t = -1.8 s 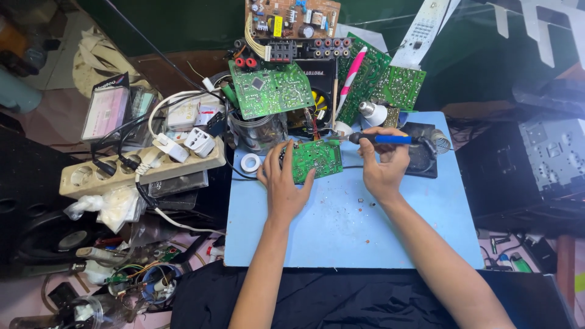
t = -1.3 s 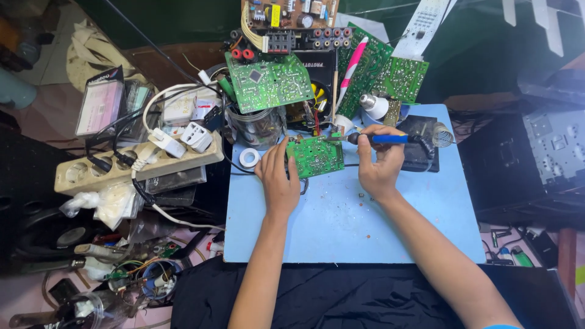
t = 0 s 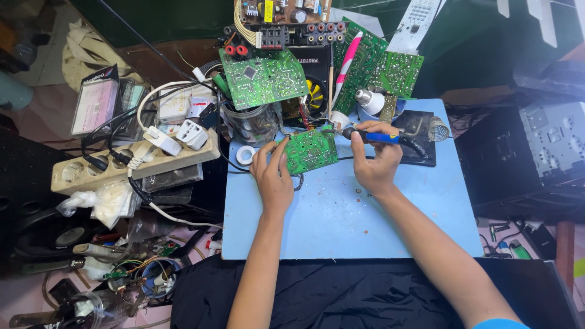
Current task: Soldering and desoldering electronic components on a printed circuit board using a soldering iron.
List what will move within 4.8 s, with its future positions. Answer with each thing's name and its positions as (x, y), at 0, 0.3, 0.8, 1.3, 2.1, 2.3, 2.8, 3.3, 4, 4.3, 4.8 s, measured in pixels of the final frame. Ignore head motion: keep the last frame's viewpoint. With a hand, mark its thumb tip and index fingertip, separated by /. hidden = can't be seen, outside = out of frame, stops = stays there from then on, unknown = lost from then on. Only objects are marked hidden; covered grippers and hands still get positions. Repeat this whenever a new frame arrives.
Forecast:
small green circuit board: (310, 152) (310, 152) (312, 153) (311, 153) (311, 152) (313, 152) (317, 154) (321, 155) (318, 152) stops
blue-handled soldering iron: (368, 136) (368, 139) (364, 139) (362, 140) (367, 139) (368, 139) (372, 136) (380, 133) (382, 132) (379, 133) (375, 134)
left hand: (282, 154)/(286, 139) (302, 164)/(289, 137) (314, 171)/(289, 137) (315, 171)/(289, 138) (315, 170)/(293, 137) (315, 170)/(295, 137) (318, 173)/(302, 139) (320, 173)/(312, 141) (312, 171)/(302, 139) (308, 173)/(300, 139) (303, 177)/(303, 145)
right hand: (355, 131)/(368, 131) (351, 135)/(366, 134) (349, 136)/(362, 134) (347, 137)/(360, 135) (355, 134)/(366, 135) (355, 134)/(366, 134) (361, 130)/(372, 132) (370, 125)/(381, 126) (372, 125)/(383, 126) (369, 126)/(379, 127) (364, 128)/(375, 129)

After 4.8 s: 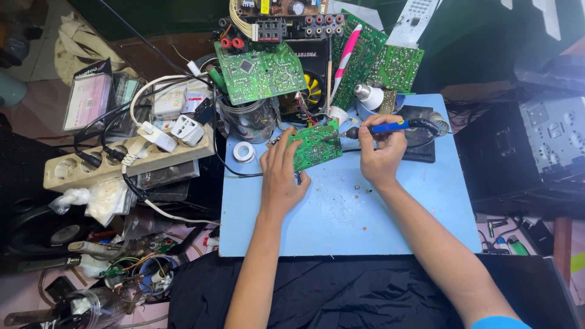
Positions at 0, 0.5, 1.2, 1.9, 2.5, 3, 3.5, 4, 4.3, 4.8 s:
left hand: (301, 173)/(301, 141) (300, 175)/(301, 151) stops

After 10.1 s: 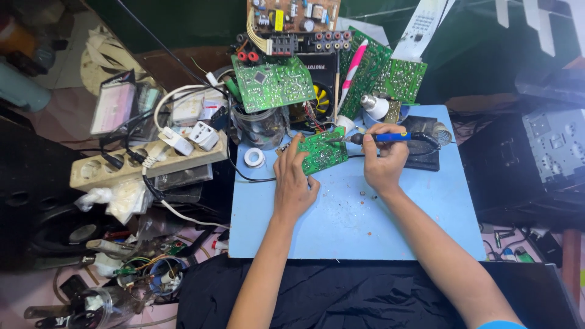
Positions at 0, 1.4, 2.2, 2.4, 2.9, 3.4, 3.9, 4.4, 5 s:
left hand: (307, 178)/(309, 157) (308, 179)/(309, 153) (306, 176)/(310, 152) (306, 177)/(306, 151) (308, 176)/(290, 143) (309, 173)/(289, 143) (298, 164)/(292, 151) stops
right hand: (367, 131)/(378, 133) (371, 134)/(380, 131) (375, 125)/(382, 128) (381, 126)/(387, 130) (374, 133)/(380, 136) stops

